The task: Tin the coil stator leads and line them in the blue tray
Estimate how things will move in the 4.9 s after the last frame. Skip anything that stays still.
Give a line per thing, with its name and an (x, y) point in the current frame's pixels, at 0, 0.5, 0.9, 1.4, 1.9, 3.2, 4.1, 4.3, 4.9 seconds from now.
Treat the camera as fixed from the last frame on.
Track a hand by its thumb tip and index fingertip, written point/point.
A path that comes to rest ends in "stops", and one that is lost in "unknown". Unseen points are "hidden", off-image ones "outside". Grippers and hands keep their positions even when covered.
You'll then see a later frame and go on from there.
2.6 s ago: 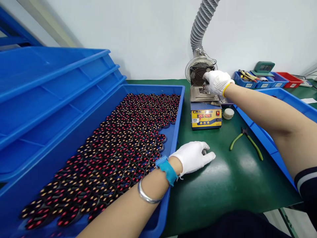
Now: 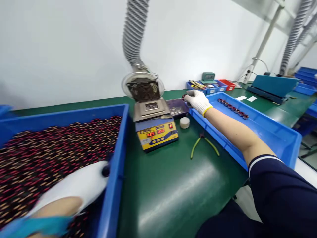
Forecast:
black coil stator with red and copper windings: hidden hidden hidden (155, 156) (154, 160) (158, 161) (163, 154) (165, 148) (161, 149)

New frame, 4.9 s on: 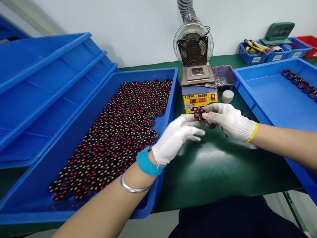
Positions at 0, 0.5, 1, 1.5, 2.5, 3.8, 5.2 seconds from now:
black coil stator with red and copper windings: (200, 115) (199, 117) (200, 115) (202, 50) (193, 55) (205, 57) (309, 85)
left hand: (199, 127)/(198, 117) (205, 125)/(201, 132) (198, 118)/(195, 128) (209, 133)/(206, 140) (198, 119)/(195, 113) (157, 108)/(154, 102) unknown
right hand: (201, 115)/(201, 115) (200, 116)/(200, 112) (201, 117)/(200, 112) (202, 53)/(204, 50) (193, 58)/(195, 54) (204, 61)/(206, 59) (301, 84)/(300, 84)

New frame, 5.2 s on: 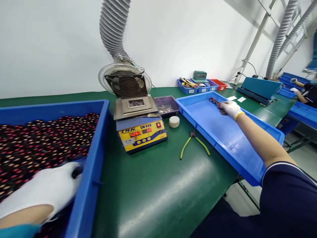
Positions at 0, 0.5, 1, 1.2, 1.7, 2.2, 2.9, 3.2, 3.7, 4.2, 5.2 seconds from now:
black coil stator with red and copper windings: hidden hidden (126, 160) (135, 163) (138, 163) (131, 158) (140, 163) (143, 154) (142, 154) (140, 154) (136, 98)

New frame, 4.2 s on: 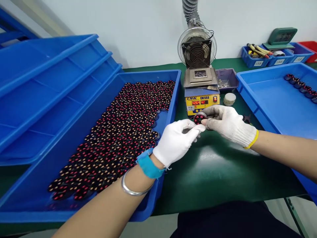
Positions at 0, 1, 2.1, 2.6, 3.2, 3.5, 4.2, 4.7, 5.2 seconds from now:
black coil stator with red and copper windings: (200, 118) (202, 64) hidden (204, 62) (191, 109) (192, 109) (206, 64) (212, 57) (212, 63)
left hand: (203, 127)/(200, 134) (206, 140)/(200, 131) (206, 141)/(201, 133) (207, 137)/(201, 127) (195, 117)/(193, 115) (194, 116)/(193, 115) (197, 117)/(197, 116) stops
right hand: (201, 122)/(200, 116) (203, 68)/(203, 62) unknown

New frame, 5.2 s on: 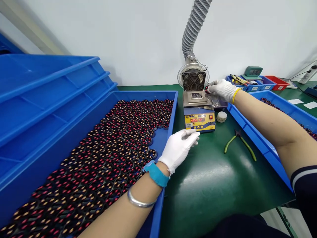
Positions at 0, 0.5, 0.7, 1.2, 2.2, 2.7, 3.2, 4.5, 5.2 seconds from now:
black coil stator with red and copper windings: (208, 89) (203, 91) (202, 93) (203, 93) outside outside hidden hidden hidden
black coil stator with red and copper windings: hidden hidden hidden hidden hidden hidden (160, 127) (200, 145) (202, 147)
left hand: (200, 133)/(198, 133) (200, 133)/(198, 134) (200, 133)/(198, 133) (165, 122)/(164, 121) unknown
right hand: (206, 90)/(206, 88) (203, 92)/(204, 92) (202, 94)/(203, 93) (202, 93)/(203, 93) outside outside unknown

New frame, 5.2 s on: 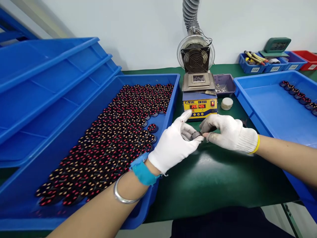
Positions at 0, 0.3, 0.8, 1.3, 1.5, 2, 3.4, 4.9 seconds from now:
black coil stator with red and copper windings: (197, 137) (206, 137) (200, 132) (203, 124) (200, 125) (204, 120) (199, 69) (197, 73)
left hand: (203, 139)/(191, 111) (207, 137)/(194, 117) (200, 138)/(202, 126) (208, 147)/(201, 132) (215, 143)/(211, 139) (180, 121)/(183, 127) (211, 154)/(208, 148) (195, 121)/(191, 115)
right hand: (206, 137)/(202, 133) (205, 140)/(194, 130) (203, 137)/(198, 130) (202, 125)/(202, 123) (200, 127)/(200, 122) (202, 123)/(203, 118) (198, 73)/(198, 68) (199, 78)/(198, 70)

